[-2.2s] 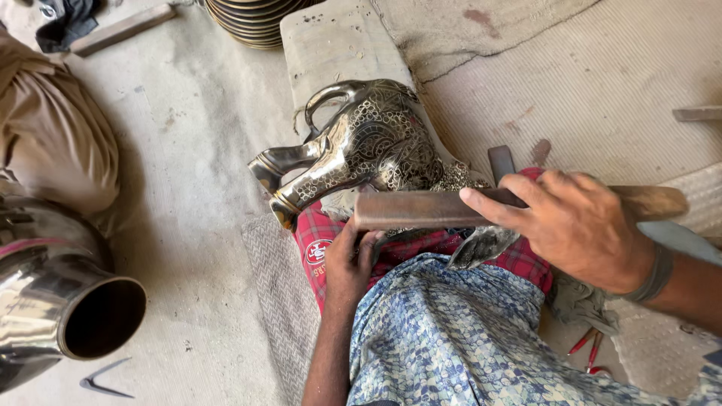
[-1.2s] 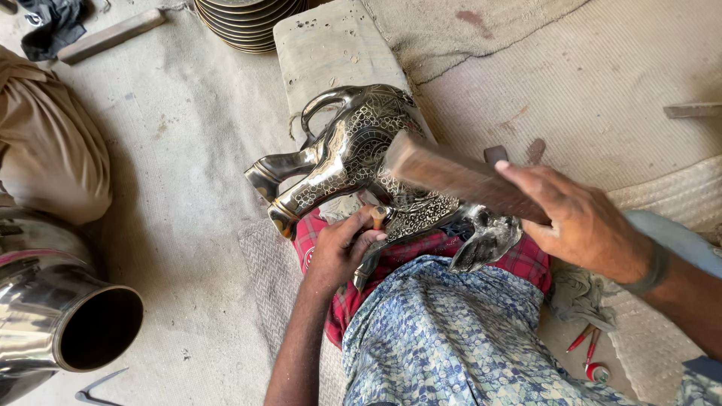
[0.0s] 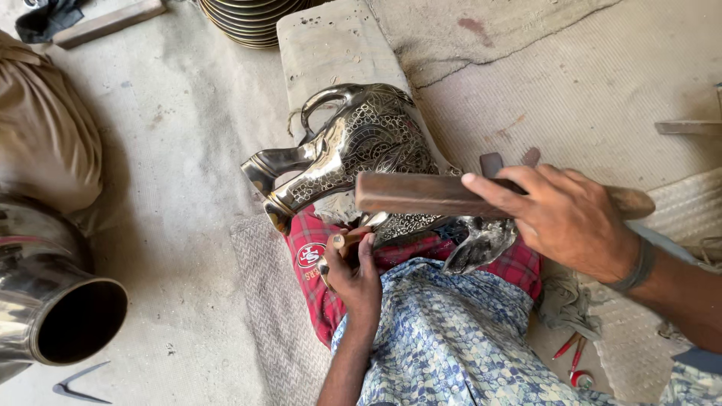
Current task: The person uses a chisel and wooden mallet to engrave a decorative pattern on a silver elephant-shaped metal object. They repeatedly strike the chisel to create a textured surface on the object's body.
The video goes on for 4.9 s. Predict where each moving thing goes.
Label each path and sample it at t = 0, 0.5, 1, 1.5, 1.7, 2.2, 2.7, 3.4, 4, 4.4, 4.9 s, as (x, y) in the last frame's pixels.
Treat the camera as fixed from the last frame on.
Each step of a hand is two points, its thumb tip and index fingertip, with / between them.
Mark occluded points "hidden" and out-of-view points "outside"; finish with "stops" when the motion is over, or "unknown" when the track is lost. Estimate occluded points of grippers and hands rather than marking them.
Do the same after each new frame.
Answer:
long wooden mallet: (496, 197) (409, 210) (455, 216) (471, 202) (480, 209) (465, 217) (463, 236) (456, 213) (484, 195) (470, 191) (485, 188)
small chisel: (347, 238) (348, 253) (343, 255) (337, 258) (349, 257) (342, 250) (337, 245) (336, 246) (336, 248) (347, 258) (346, 248)
left hand: (366, 239)/(344, 230) (361, 242)/(354, 243) (361, 246)/(363, 240) (362, 250)/(340, 246) (363, 247)/(355, 245) (350, 248)/(353, 239) (340, 236)/(340, 229) (365, 249)/(359, 242) (357, 243)/(336, 237) (360, 242)/(347, 236) (360, 238)/(346, 231)
right hand: (520, 204)/(471, 179) (457, 203)/(385, 183) (474, 210)/(407, 217) (489, 196)/(437, 183) (490, 194)/(435, 193) (467, 204)/(424, 206) (470, 225)/(430, 228) (468, 196)/(416, 202) (491, 190)/(440, 189) (458, 191)/(401, 190) (479, 186)/(417, 185)

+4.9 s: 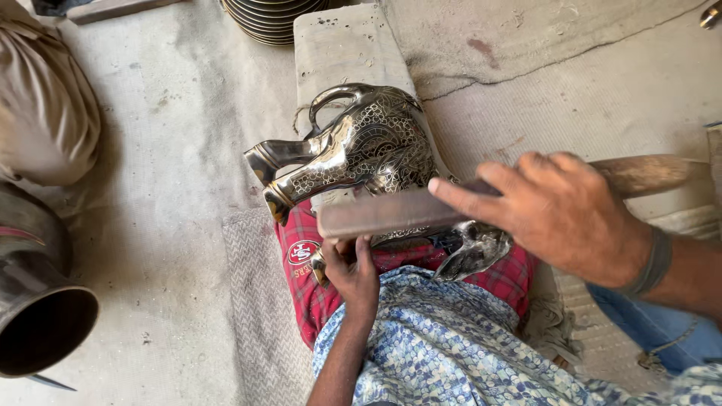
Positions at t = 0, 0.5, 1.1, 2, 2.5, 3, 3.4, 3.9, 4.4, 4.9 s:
long wooden mallet: (502, 197) (463, 190) (510, 186) (482, 212) (461, 170) (504, 193) (460, 182) (495, 191) (456, 196) (500, 205)
small chisel: (346, 246) (352, 243) (335, 227) (340, 226) (343, 225) (342, 227) (339, 228) (335, 229) (333, 242) (339, 229)
left hand: (362, 237)/(348, 229) (364, 233)/(353, 222) (353, 234)/(334, 216) (356, 238)/(343, 212) (361, 231)/(344, 212) (357, 233)/(341, 209) (356, 237)/(339, 213) (353, 237)/(338, 215) (357, 238)/(345, 222) (354, 241)/(340, 219)
right hand: (494, 195)/(435, 186) (477, 188)/(427, 176) (524, 185)/(473, 163) (497, 208)/(453, 197) (480, 208)/(470, 142) (513, 190)/(465, 178) (483, 209)/(471, 152) (502, 195)/(457, 178) (487, 210)/(451, 176) (500, 200)/(449, 183)

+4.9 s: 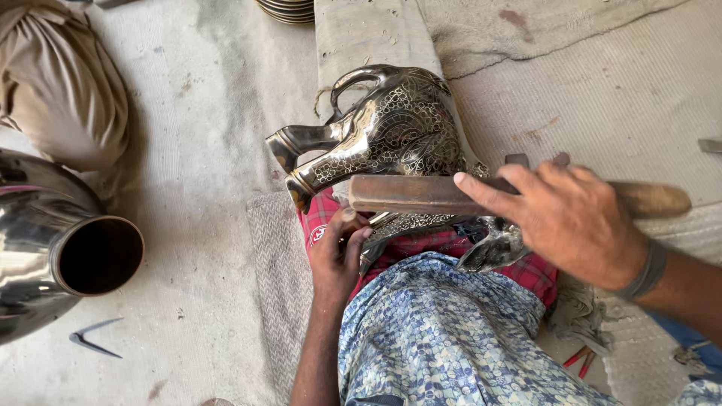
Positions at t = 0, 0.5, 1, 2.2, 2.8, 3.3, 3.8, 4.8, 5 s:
long wooden mallet: (516, 197) (446, 175) (465, 210) (504, 204) (458, 205) (483, 217) (496, 200) (506, 196) (482, 198)
small chisel: (350, 220) (340, 221) hidden (339, 234) hidden hidden (348, 224) stops
left hand: (364, 232)/(350, 210) (357, 232)/(341, 211) (355, 233)/(353, 230) (360, 234)/(345, 216) (359, 236)/(348, 222) (354, 237)/(349, 225) (363, 228)/(353, 206) (363, 225)/(356, 206) (368, 224)/(362, 206)
right hand: (517, 191)/(461, 174) (480, 201)/(453, 147) (495, 224)/(440, 191) (509, 192)/(451, 180) (489, 223)/(479, 179) (505, 208)/(456, 203) (511, 194)/(469, 182) (521, 201)/(481, 177) (504, 209)/(495, 178)

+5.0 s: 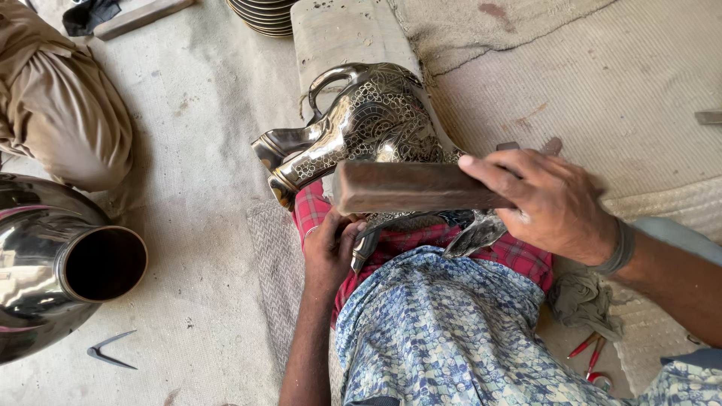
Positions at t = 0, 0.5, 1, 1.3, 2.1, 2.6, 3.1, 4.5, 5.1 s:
long wooden mallet: (463, 187) (464, 187) (491, 181) (489, 186) (473, 196) (540, 206) (575, 250) (561, 163) (522, 165)
small chisel: (344, 221) (348, 213) (351, 212) hidden hidden (348, 220) (360, 167) hidden hidden
left hand: (361, 223)/(353, 206) (362, 222)/(354, 201) (367, 221)/(358, 208) (371, 224)/(360, 205) (369, 232)/(365, 212) (351, 227)/(351, 211) (373, 188)/(361, 155) (404, 172)/(397, 157) (402, 171)/(401, 161)
right hand: (489, 197)/(468, 165) (498, 192)/(465, 166) (510, 182)/(464, 161) (501, 177)/(466, 163) (505, 205)/(501, 174) (555, 208)/(525, 175) (521, 272)/(544, 260) (543, 169)/(534, 124) (542, 180)/(541, 130)

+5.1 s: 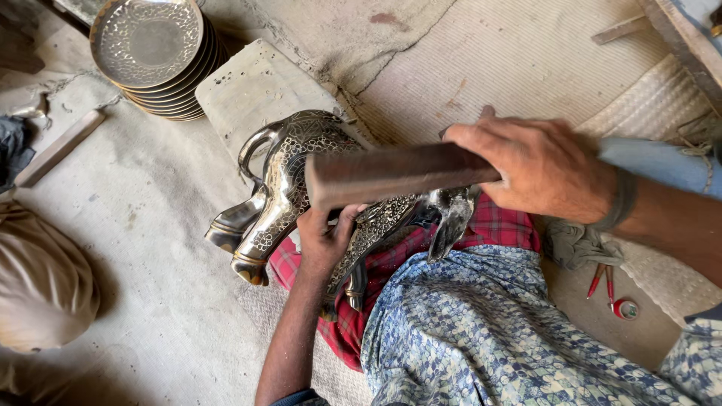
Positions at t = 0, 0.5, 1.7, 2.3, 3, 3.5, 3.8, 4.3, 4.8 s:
long wooden mallet: (451, 165) (479, 159) (447, 167) (482, 144) (459, 147) (431, 152) (488, 146) (473, 144) (456, 156)
small chisel: hidden hidden (336, 217) (337, 197) (330, 215) (341, 193) (334, 206) (341, 202) (343, 201)
left hand: (356, 205)/(351, 196) (359, 205)/(351, 192) (363, 210)/(353, 193) (354, 204)/(340, 192) (355, 202)/(344, 189) (354, 200)/(345, 187) (356, 201)/(342, 181) (357, 208)/(341, 185) (354, 210)/(339, 188)
right hand: (476, 168)/(451, 131) (475, 168)/(456, 138) (475, 159)/(452, 135) (491, 160)/(469, 117) (473, 146)/(429, 120) (471, 165)/(437, 119) (487, 167)/(445, 119) (477, 151)/(436, 111) (467, 172)/(424, 135)

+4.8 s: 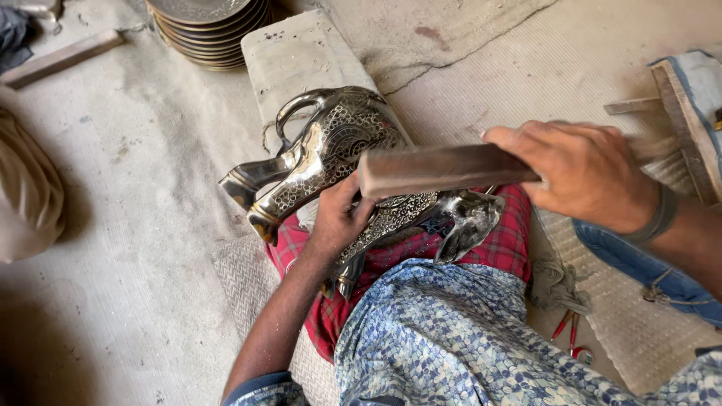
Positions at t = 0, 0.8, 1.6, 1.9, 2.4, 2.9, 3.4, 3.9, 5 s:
long wooden mallet: (508, 164) (506, 149) (492, 144) (481, 133) (486, 155) (509, 163) (527, 168) (525, 145) (508, 173)
right hand: (508, 183)/(488, 136) (512, 181)/(513, 125) (503, 172)/(495, 120) (521, 166)/(498, 109) (510, 186)/(501, 126) (513, 183)/(503, 136) (513, 182)/(504, 139) (531, 163)/(503, 116) (524, 185)/(512, 147)

